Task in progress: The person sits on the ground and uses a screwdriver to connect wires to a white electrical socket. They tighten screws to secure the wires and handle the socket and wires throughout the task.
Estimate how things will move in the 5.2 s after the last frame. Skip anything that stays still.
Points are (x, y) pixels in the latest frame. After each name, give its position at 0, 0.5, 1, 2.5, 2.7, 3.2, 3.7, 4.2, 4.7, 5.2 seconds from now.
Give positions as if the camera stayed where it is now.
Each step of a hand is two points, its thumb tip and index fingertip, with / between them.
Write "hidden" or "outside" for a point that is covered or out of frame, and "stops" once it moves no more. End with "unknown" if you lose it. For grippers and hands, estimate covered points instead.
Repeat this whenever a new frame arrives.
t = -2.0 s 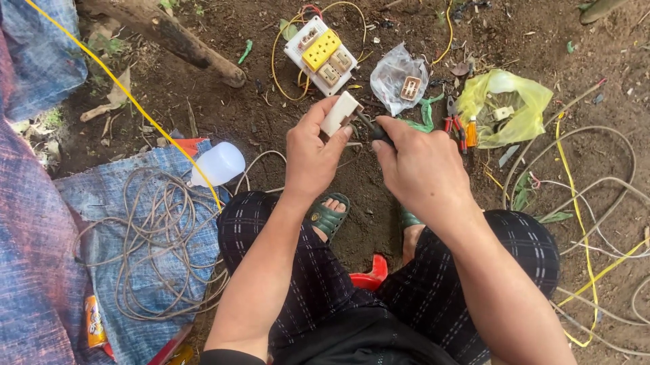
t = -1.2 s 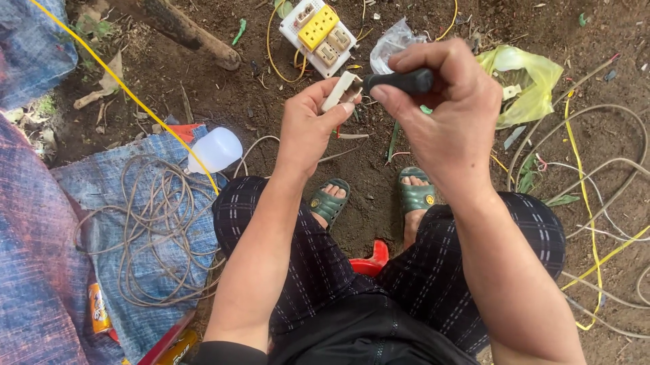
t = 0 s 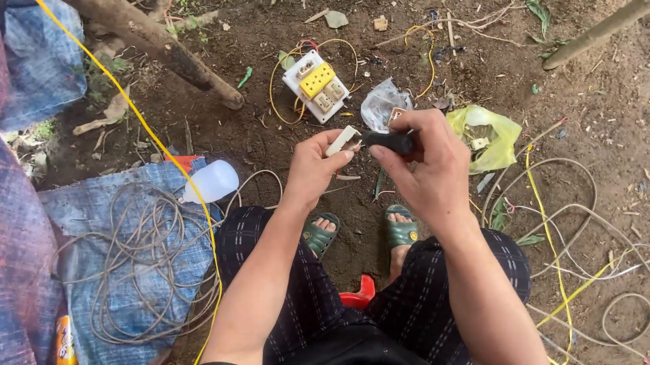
small white electrical socket: (343, 141) (344, 142) (344, 143) (299, 199) (300, 198) (322, 142) (333, 146) (341, 149) stops
black-handled screwdriver: (386, 142) (382, 146) (383, 147) (423, 193) (421, 192) (488, 136) (413, 167) (400, 172) (399, 172) (395, 170)
long grey coiled cable: (142, 262) (141, 259) (141, 259) (143, 270) (140, 269) (136, 267) (129, 262) stops
left hand: (349, 156)/(352, 135) (352, 157)/(349, 135) (353, 158)/(351, 136) (293, 193)/(311, 195) (294, 191)/(312, 193) (324, 156)/(330, 120) (338, 160)/(336, 123) (344, 164)/(344, 125) stops
right hand: (379, 150)/(398, 125) (376, 153)/(381, 138) (381, 159)/(408, 134) (473, 190)/(473, 163) (472, 190)/(471, 167) (493, 180)/(518, 135) (410, 183)/(431, 169) (394, 184)/(414, 173) (394, 183)/(414, 173) (388, 177)/(407, 168)

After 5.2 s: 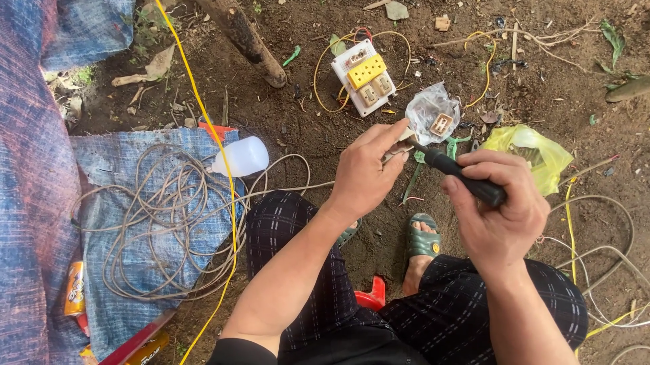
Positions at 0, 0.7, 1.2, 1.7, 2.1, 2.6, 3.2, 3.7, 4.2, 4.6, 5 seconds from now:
small white electrical socket: (400, 142) (404, 137) (403, 138) (405, 144) (400, 147) (402, 148) (405, 147) (355, 154) (353, 175) (354, 180) (362, 201)
black-handled screwdriver: (456, 172) (459, 166) (452, 168) (454, 167) (451, 166) (477, 162) (469, 168) (446, 196) (407, 191) (406, 199) (416, 212)
long grey coiled cable: (171, 219) (170, 219) (167, 219) (167, 218) (171, 221) (171, 222) (170, 221) (174, 231) (178, 226) (170, 228) (156, 230)
left hand: (399, 156)/(405, 121) (401, 155)/(408, 118) (402, 154)/(408, 120) (401, 160)/(412, 126) (398, 160)/(408, 135) (403, 161)/(415, 137) (402, 161)/(416, 135) (342, 159)/(359, 138) (335, 179)/(354, 166) (335, 184)/(358, 171) (342, 212)/(367, 196)
right hand: (446, 179)/(472, 172) (454, 169)/(480, 166) (449, 182)/(466, 165) (443, 186)/(486, 171) (452, 187)/(453, 158) (479, 183)/(517, 166) (468, 187)/(499, 168) (404, 186)/(410, 173) (369, 187)/(373, 180) (369, 194)/(370, 193) (378, 210)/(381, 204)

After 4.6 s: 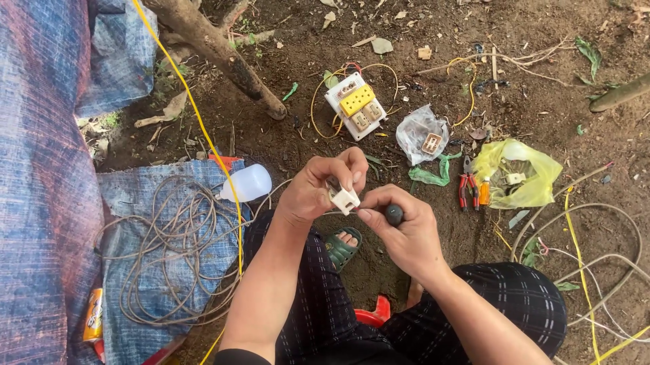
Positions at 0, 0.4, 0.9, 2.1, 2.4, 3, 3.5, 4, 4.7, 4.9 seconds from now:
small white electrical socket: (343, 198) (349, 216) (355, 217) (346, 196) (350, 200) (357, 186) (380, 175) (384, 154) (381, 159) (382, 159)
black-handled screwdriver: (393, 214) (405, 226) (396, 223) (409, 224) (415, 226) (426, 221) (437, 186) (457, 177) (422, 203) (420, 201)
long grey coiled cable: (180, 245) (168, 247) (164, 249) (164, 250) (164, 250) (171, 249) (172, 245) stops
left hand: (326, 202)/(348, 190) (331, 227)/(354, 212) (342, 230)/(363, 214) (331, 192)/(355, 187) (336, 195)/(357, 190) (343, 187)/(363, 175) (371, 179)/(392, 149) (384, 172)/(391, 141) (393, 171)/(394, 144) (394, 172)/(395, 146)
right hand: (359, 211)/(360, 210) (369, 225)/(372, 220) (368, 221)/(368, 212) (374, 214)/(370, 214) (379, 215)/(375, 215) (392, 207)/(386, 207) (415, 169)/(410, 168) (488, 153)/(460, 154) (413, 204)/(419, 200) (408, 201)/(415, 198)

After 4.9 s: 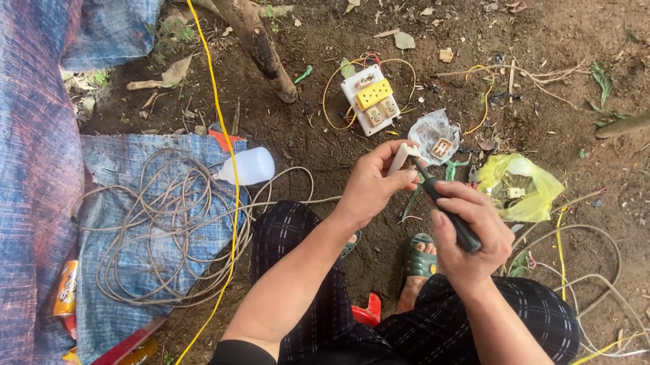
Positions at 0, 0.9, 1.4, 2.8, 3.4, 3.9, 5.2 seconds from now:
small white electrical socket: (402, 158) (391, 154) (388, 151) (395, 142) (398, 144) (398, 149) (388, 149)
black-handled screwdriver: (447, 207) (440, 201) (462, 189) (406, 204) (404, 193) (401, 184) (392, 194)
long grey coiled cable: (167, 223) (164, 231) (152, 236) (162, 219) (161, 223) (161, 223) (175, 220)
left hand: (414, 174)/(416, 146) (411, 164)/(403, 144) (400, 167)/(400, 131) (385, 148)/(400, 117) (391, 150)/(406, 130) (387, 151)/(405, 133) (370, 141)/(402, 128)
right hand: (435, 205)/(440, 203) (431, 205)/(435, 197) (472, 213)/(472, 191) (410, 188)/(410, 153) (407, 188)/(412, 156) (401, 189)/(407, 158) (388, 193)/(399, 154)

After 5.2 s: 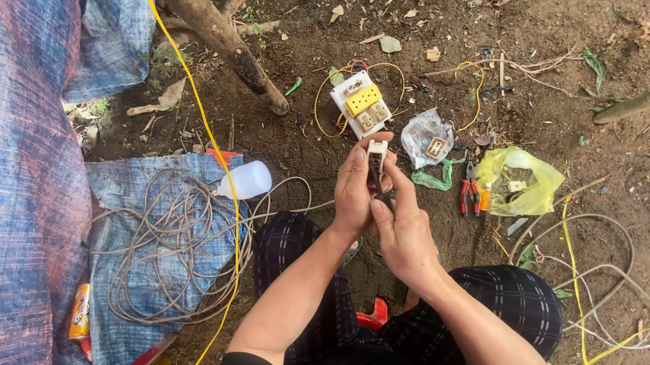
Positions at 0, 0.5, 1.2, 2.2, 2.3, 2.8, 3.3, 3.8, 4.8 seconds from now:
small white electrical socket: (377, 156) (376, 157) (377, 160) (378, 175) (378, 191) (361, 219) (361, 215) (380, 166) (391, 159)
black-handled screwdriver: (384, 201) (384, 202) (385, 203) (440, 205) (451, 208) (420, 242) (414, 242) (414, 225) (395, 221)
long grey coiled cable: (173, 241) (175, 240) (176, 239) (175, 239) (177, 239) (198, 238) (204, 236) (184, 240) (188, 236)
left hand: (358, 150)/(390, 134) (357, 153)/(388, 136) (358, 156)/(385, 138) (366, 158)/(390, 162) (369, 179)/(391, 189) (363, 196)/(374, 218) (362, 190)/(373, 212) (375, 158)/(391, 147) (382, 159)/(395, 146)
right hand: (380, 200)/(388, 160) (378, 203)/(387, 160) (384, 207)/(388, 165) (438, 207)/(429, 170) (447, 221)/(445, 185) (416, 253)/(401, 220) (411, 253)/(397, 221) (408, 220)/(406, 178) (398, 201)/(397, 165)

